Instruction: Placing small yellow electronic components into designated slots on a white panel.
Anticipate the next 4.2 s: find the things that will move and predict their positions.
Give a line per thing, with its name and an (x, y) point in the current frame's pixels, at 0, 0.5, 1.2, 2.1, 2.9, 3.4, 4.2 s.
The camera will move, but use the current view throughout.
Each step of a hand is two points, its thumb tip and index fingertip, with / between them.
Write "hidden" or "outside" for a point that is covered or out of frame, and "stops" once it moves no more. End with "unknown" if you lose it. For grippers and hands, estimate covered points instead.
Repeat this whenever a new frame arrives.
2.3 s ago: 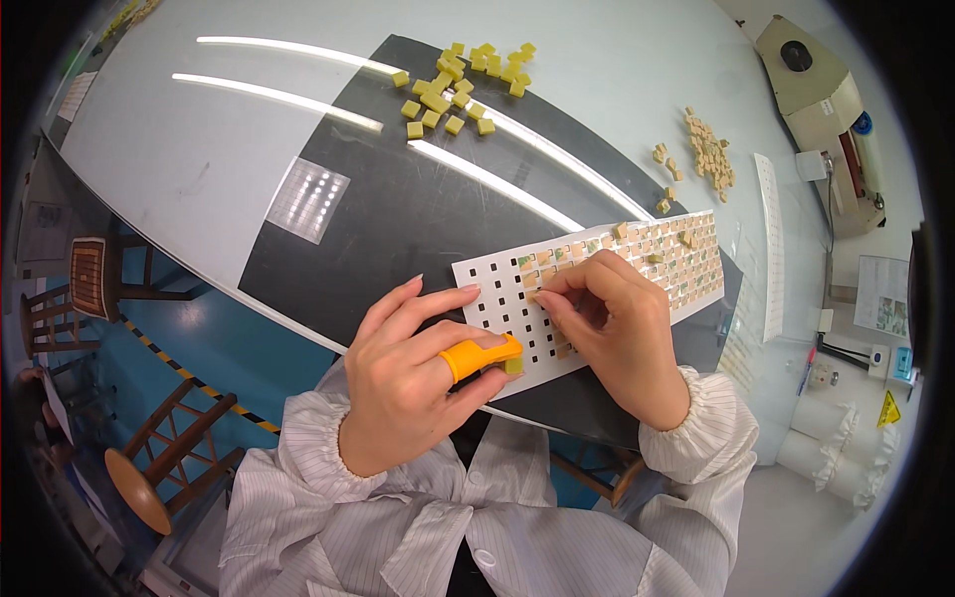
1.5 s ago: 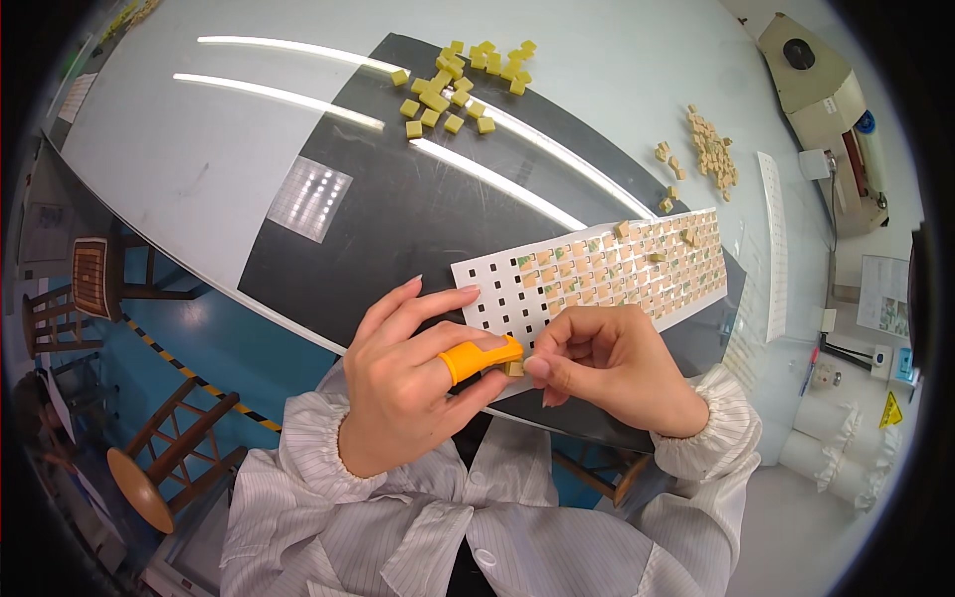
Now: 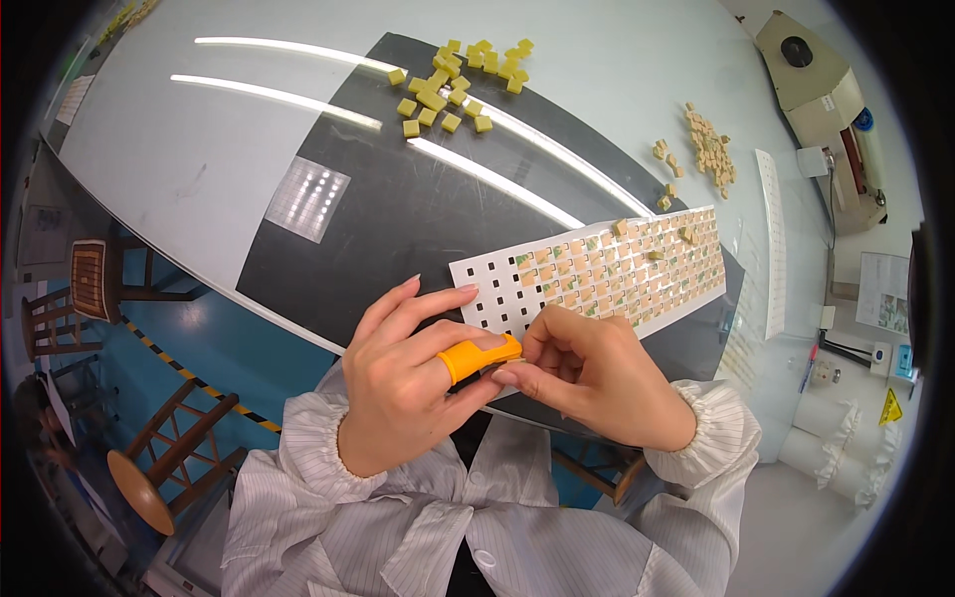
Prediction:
white perforated sheet of adhesive pads: (598, 287) (598, 287) (596, 324) stops
small yellow cube: (513, 366) (614, 229) (628, 197) stops
right hand: (513, 373)/(534, 368) (617, 254)/(624, 239) (528, 340)/(530, 316) (526, 326)/(536, 315) (522, 360)/(530, 370) (520, 360)/(529, 368) (518, 371)/(528, 352)

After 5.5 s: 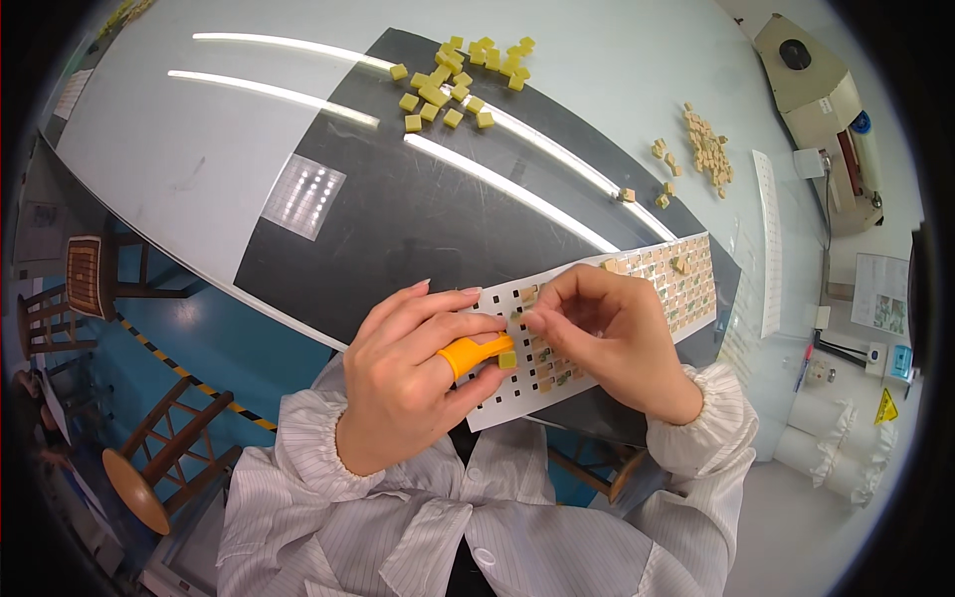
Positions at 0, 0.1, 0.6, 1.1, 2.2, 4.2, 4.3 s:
small yellow cube: (507, 358) (507, 359) (507, 361) hidden (672, 189) hidden hidden
small yellow cube: hidden hidden hidden hidden (496, 356) (525, 352) (527, 352)
right hand: (528, 325)/(541, 324) (531, 343)/(540, 351) (519, 356)/(528, 366) (517, 357)/(528, 365) (636, 245)/(653, 228) (519, 120)/(510, 93) (528, 128)/(519, 102)

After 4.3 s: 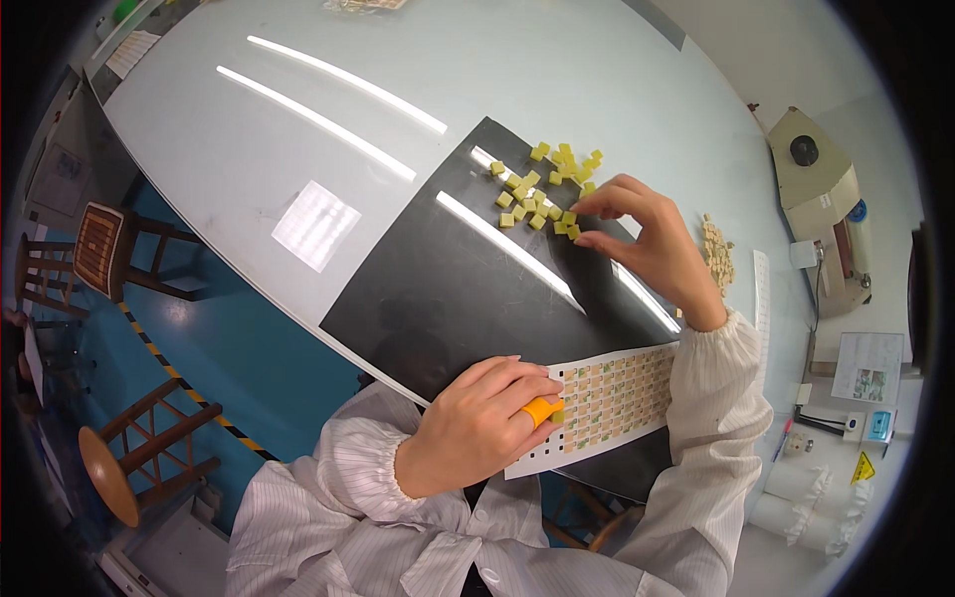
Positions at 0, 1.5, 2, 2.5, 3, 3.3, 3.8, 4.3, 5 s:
small yellow cube: (560, 227) (560, 227) (567, 249) (562, 212) (595, 394) (575, 415) stops
left hand: (548, 424)/(550, 400) (544, 422)/(547, 402) (544, 422)/(546, 401) (544, 421)/(547, 400) (535, 413)/(539, 390) (527, 412)/(542, 388) (524, 414)/(538, 389) (529, 417)/(532, 393) (535, 430)/(541, 401)
right hand: (584, 233)/(581, 210) (578, 230)/(577, 215) (565, 255)/(574, 242) (557, 215)/(568, 206) (581, 397)/(584, 377) (563, 423)/(561, 400) (564, 424)/(566, 399) (563, 426)/(567, 400) (573, 376)/(575, 363)

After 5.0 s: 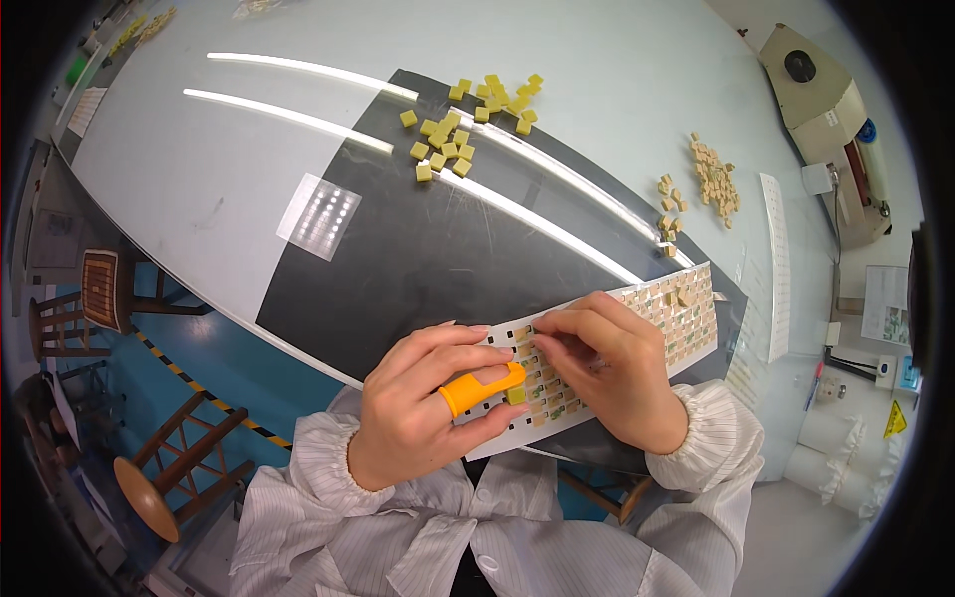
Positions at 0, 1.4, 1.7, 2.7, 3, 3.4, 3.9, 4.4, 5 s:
right hand: (545, 340)/(543, 325) (533, 399)/(534, 394) (532, 397)/(536, 394) (527, 394)/(544, 366) (525, 414)/(531, 389) (528, 392)/(534, 377) (540, 357)/(543, 342) (539, 360)/(551, 350) (535, 402)/(539, 394)

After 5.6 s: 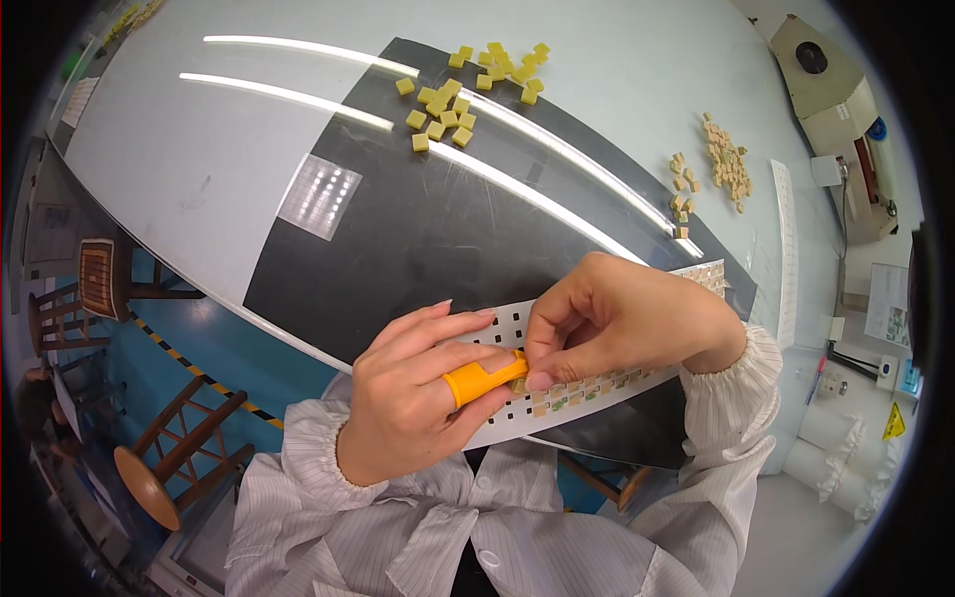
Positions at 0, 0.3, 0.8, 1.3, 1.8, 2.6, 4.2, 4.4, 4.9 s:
small yellow cube: (518, 384) (518, 384) (517, 383) (517, 383) (520, 380) (663, 229) stops
right hand: (539, 389)/(540, 379) (541, 387)/(539, 380) (544, 383)/(540, 379) (542, 384)/(545, 379) (520, 394)/(559, 372) (589, 317)/(590, 295) unknown

